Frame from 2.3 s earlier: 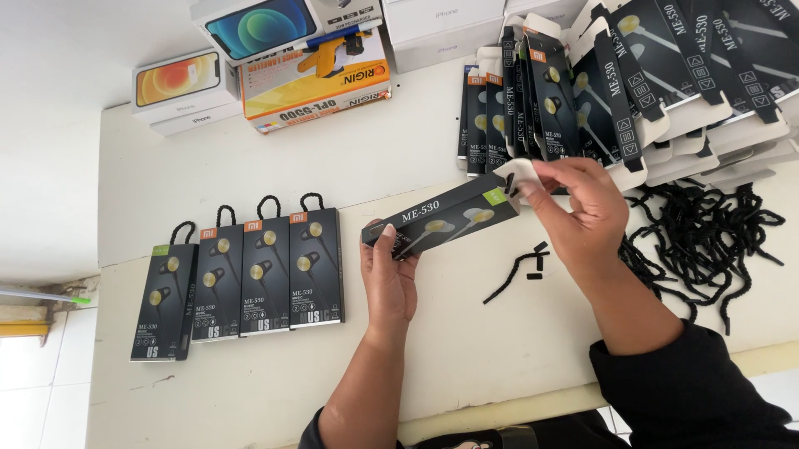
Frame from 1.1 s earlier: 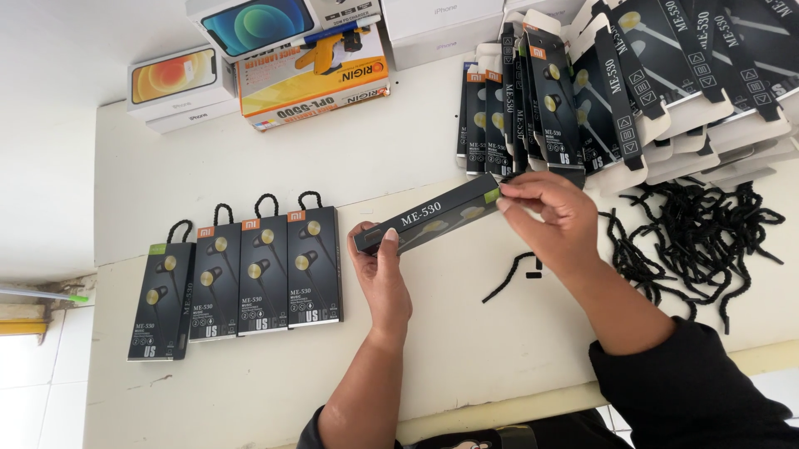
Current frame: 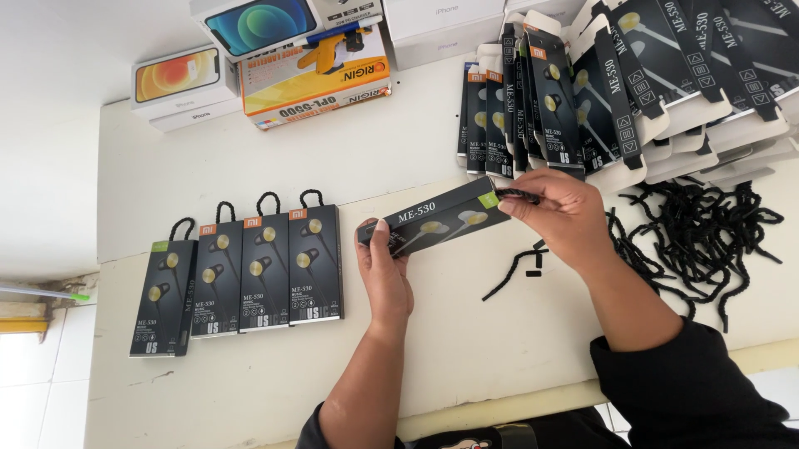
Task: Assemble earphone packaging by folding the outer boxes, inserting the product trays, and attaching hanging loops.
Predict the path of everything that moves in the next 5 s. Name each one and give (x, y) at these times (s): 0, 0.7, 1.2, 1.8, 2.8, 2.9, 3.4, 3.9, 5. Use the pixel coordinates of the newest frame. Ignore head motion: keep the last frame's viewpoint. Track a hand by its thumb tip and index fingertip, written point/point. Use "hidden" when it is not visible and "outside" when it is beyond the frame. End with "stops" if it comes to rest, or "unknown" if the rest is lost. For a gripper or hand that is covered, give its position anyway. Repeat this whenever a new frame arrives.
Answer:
black earphone box with green label and cord loop: (434, 220) (431, 219) (443, 226) (436, 225) (526, 231) (527, 227) (522, 220) (509, 224) (299, 255)
left hand: (379, 223)/(381, 224) (366, 218)/(381, 220) (380, 222)/(391, 224) (371, 220)/(388, 224) (521, 319)/(513, 269) (513, 305)/(493, 234) (523, 296)/(514, 240) (526, 302)/(537, 274) (326, 322)/(334, 284)
right hand: (505, 206)/(508, 193) (516, 203)/(517, 196) (528, 195)/(520, 199) (503, 221)/(499, 203) (576, 161)/(558, 122) (588, 151)/(572, 120) (570, 157)/(573, 140) (540, 160)/(544, 150) (310, 203)/(299, 182)

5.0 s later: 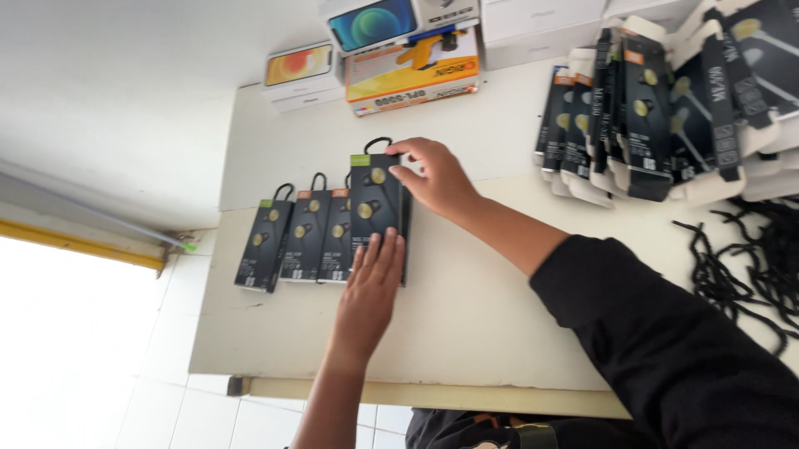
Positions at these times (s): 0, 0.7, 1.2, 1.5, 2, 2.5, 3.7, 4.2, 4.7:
black earphone box with green label and cord loop: (377, 212) (323, 236) (327, 215) stops
black earphone carton with green label and open flaps: (702, 115) (702, 115) (702, 115) (707, 73) (691, 65) (520, 151) (529, 164) (545, 178) (546, 178)
left hand: (391, 275)/(403, 241) (344, 289)/(336, 258) (543, 213)/(531, 161) (717, 136)/(701, 96) (746, 143)/(686, 86) (507, 185)/(505, 164) (494, 183)/(506, 169) (513, 190)/(507, 181) (528, 205)/(537, 187)
right hand: (393, 168)/(387, 148) (339, 198)/(335, 188) (517, 134)/(514, 120) (723, 106)/(722, 81) (739, 115)/(731, 85) (567, 136)/(582, 105) (546, 167)/(576, 128) (558, 162)/(569, 141) (558, 152)/(565, 129)

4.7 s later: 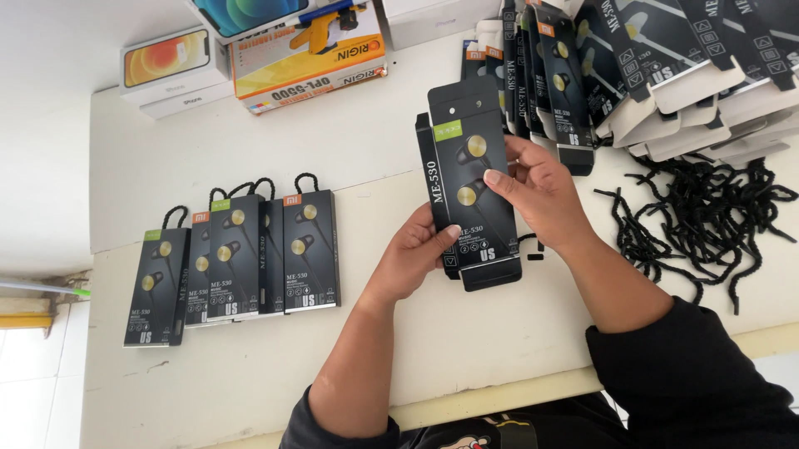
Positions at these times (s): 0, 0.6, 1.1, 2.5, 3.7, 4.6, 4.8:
black earphone carton with green label and open flaps: (472, 185) (484, 201) (440, 189) (493, 194) (458, 196) (445, 208) (438, 202)
left hand: (459, 228)/(465, 206) (453, 226)/(443, 185) (417, 201)/(409, 174) (473, 255)/(462, 200) (441, 219)/(435, 187) (404, 200)/(412, 193) (394, 197)/(400, 187)
right hand: (481, 170)/(485, 142) (487, 162)/(494, 154) (463, 222)/(469, 218) (496, 178)/(499, 157) (470, 223)/(466, 210) (481, 260)/(467, 232) (478, 251)/(463, 230)

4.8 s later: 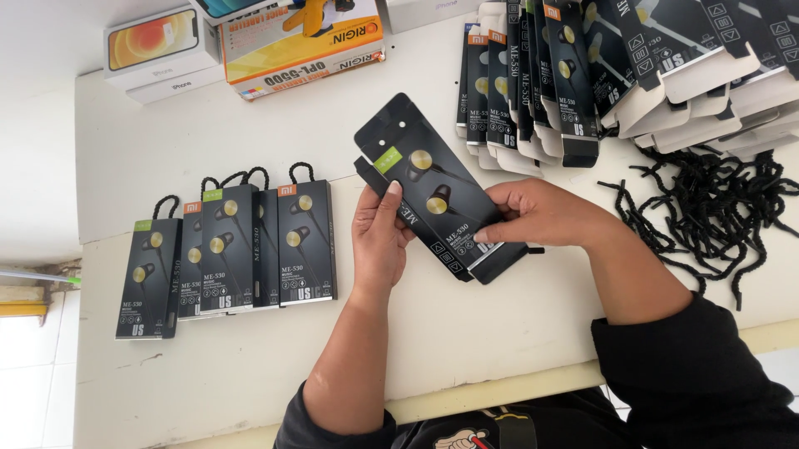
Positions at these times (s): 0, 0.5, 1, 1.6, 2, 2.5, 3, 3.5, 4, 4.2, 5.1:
black earphone carton with green label and open flaps: (438, 191) (416, 162) (418, 188) (419, 206) (428, 216) (432, 198) (433, 176) (421, 163) (433, 166) (447, 175) (487, 206)
left hand: (394, 185)/(399, 175) (445, 230)/(404, 162) (444, 230)/(414, 171) (423, 227)/(394, 168) (427, 232)/(401, 165) (449, 231)/(432, 189) (421, 198)/(406, 165) (406, 192)/(384, 157) (424, 201)/(402, 164) (432, 210)/(412, 169) (474, 245)/(458, 198)
right hand: (479, 242)/(463, 220) (458, 248)/(458, 188) (457, 257)/(444, 189) (475, 262)/(454, 177) (471, 266)/(452, 182) (458, 257)/(460, 163) (453, 231)/(475, 144) (475, 191)/(481, 145) (477, 211)/(471, 165) (478, 204)/(477, 155) (483, 176)/(490, 151)

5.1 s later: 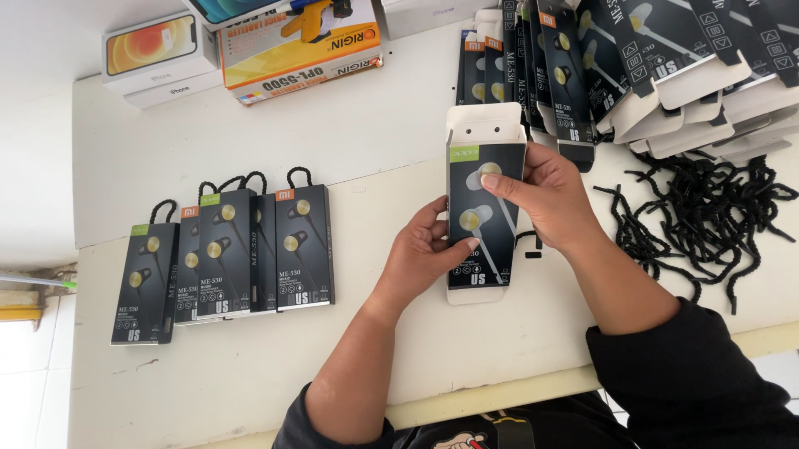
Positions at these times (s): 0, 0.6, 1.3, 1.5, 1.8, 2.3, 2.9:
black earphone carton with green label and open flaps: (483, 210) (486, 218) (450, 183) (457, 176) (420, 165) stops
left hand: (471, 249)/(454, 201) (480, 251)/(469, 205) (444, 218)/(423, 177) (445, 223)/(427, 179) (407, 201)/(400, 173) (409, 203)/(405, 177) (414, 204)/(404, 176)
right hand: (479, 180)/(486, 155) (479, 179)/(489, 150) (464, 212)/(463, 177) (467, 206)/(467, 168) (485, 215)/(479, 152) (488, 226)/(482, 220) (479, 239)/(484, 194)

